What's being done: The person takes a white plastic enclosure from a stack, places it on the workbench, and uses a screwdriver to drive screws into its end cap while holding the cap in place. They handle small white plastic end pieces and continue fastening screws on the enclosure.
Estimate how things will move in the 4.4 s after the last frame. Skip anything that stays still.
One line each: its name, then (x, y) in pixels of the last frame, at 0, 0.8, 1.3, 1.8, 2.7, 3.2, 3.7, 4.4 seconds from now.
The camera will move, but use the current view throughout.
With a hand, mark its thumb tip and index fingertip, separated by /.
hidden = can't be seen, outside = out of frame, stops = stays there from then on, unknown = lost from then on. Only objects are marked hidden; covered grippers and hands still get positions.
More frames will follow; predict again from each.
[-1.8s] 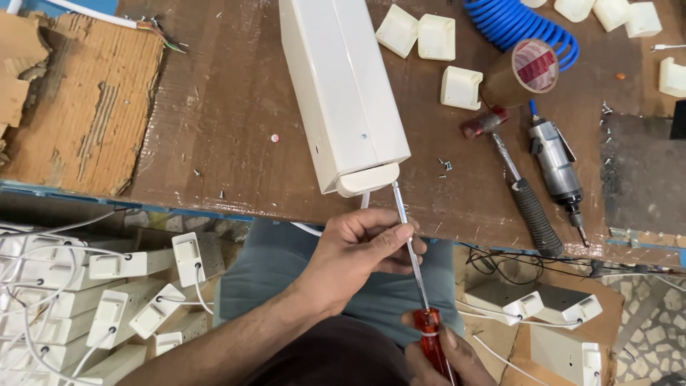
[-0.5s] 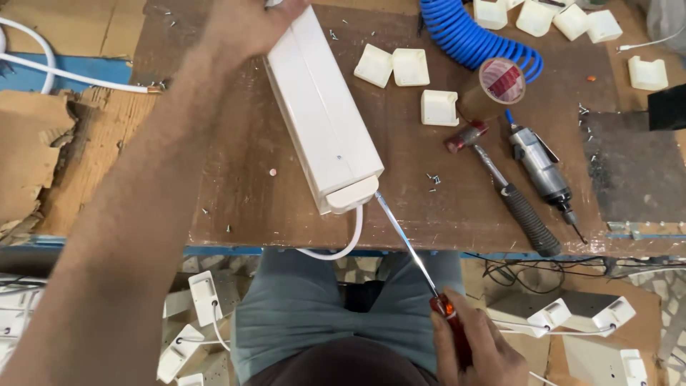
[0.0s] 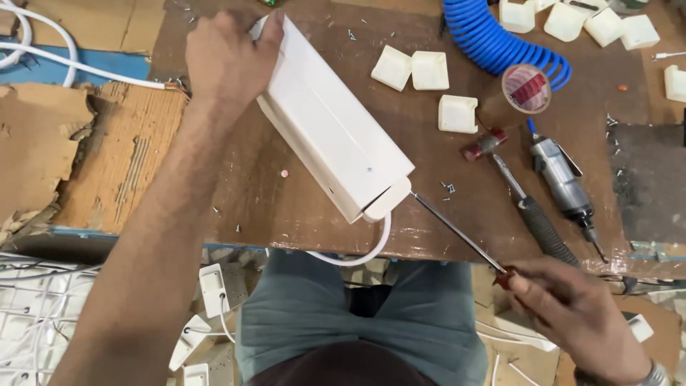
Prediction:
white rectangular enclosure with cable: (330, 120) (324, 114) (327, 111) (322, 116) (327, 107) (311, 94) (308, 101) (307, 110)
red-handled screwdriver: (495, 266) (497, 252) (491, 254) (482, 259) (439, 285) (435, 269) (445, 262) (451, 267)
left hand: (273, 15)/(251, 23) (262, 11)/(244, 21) (264, 11)/(249, 24) (253, 23)/(244, 27) (378, 199)/(388, 198) (376, 191)/(381, 197) (375, 188)/(387, 192) (371, 192)/(381, 192)
right hand: (517, 284)/(515, 275) (508, 281)/(519, 265) (506, 287)/(519, 266) (503, 279)/(499, 278) (449, 311)/(459, 295) (447, 295)/(451, 278) (456, 287)/(462, 268) (464, 293)/(466, 274)

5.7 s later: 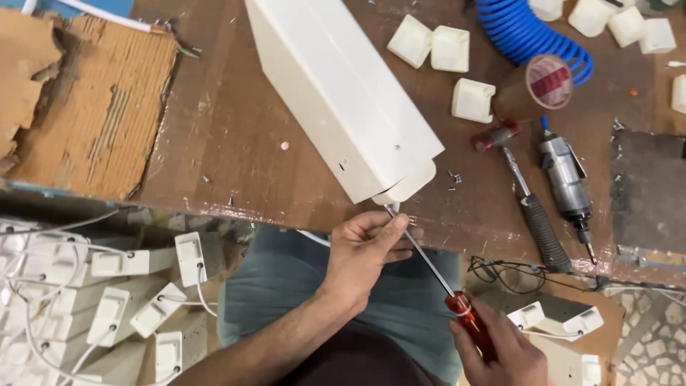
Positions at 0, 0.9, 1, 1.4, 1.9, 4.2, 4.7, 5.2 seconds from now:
white rectangular enclosure with cable: (341, 88) (341, 88) (341, 88) (341, 88) (341, 88) hidden hidden (326, 94)
red-handled screwdriver: (445, 286) (433, 292) (430, 295) (424, 295) (416, 296) (418, 292) (414, 297) (416, 298)
left hand: (399, 220)/(408, 224) (396, 225)/(407, 232) (395, 224)/(406, 231) (386, 217)/(397, 226) (383, 213)/(395, 221) unknown
right hand: (454, 324)/(467, 298) (449, 326)/(438, 322) (448, 327)/(438, 323) (455, 323)/(441, 313) (438, 324)/(414, 331) (440, 309)/(424, 318) (436, 309)/(412, 325) (436, 319)/(415, 320)

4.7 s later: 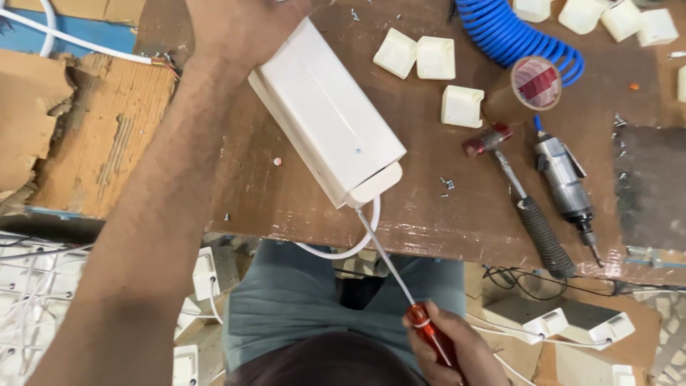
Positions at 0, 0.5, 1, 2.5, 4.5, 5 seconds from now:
white rectangular enclosure with cable: hidden (316, 101) (315, 103) (313, 101) hidden (345, 94)
red-handled screwdriver: (411, 298) (413, 299) (413, 297) (458, 270) hidden hidden
right hand: (432, 310)/(410, 326) (433, 320)/(414, 322) (425, 325)/(432, 309) (461, 306)/(481, 284) unknown

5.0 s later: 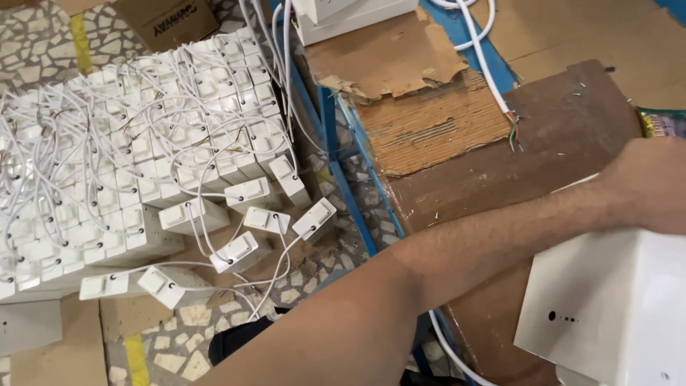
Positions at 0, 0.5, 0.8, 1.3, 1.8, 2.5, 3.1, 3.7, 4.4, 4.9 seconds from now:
white rectangular enclosure with cable: (611, 295) (644, 315) (642, 318) (636, 309) stops

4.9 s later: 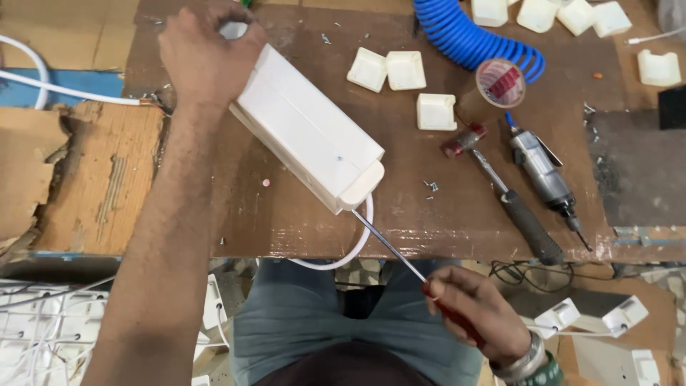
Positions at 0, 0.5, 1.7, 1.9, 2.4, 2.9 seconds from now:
red-handled screwdriver: (421, 278) (421, 280) (422, 271) (425, 274) (421, 273) (460, 251)
right hand: (435, 291)/(430, 292) (437, 297)/(431, 292) (431, 294)/(445, 272) (440, 291)/(440, 283) (429, 290)/(433, 279) (456, 276)/(466, 258)

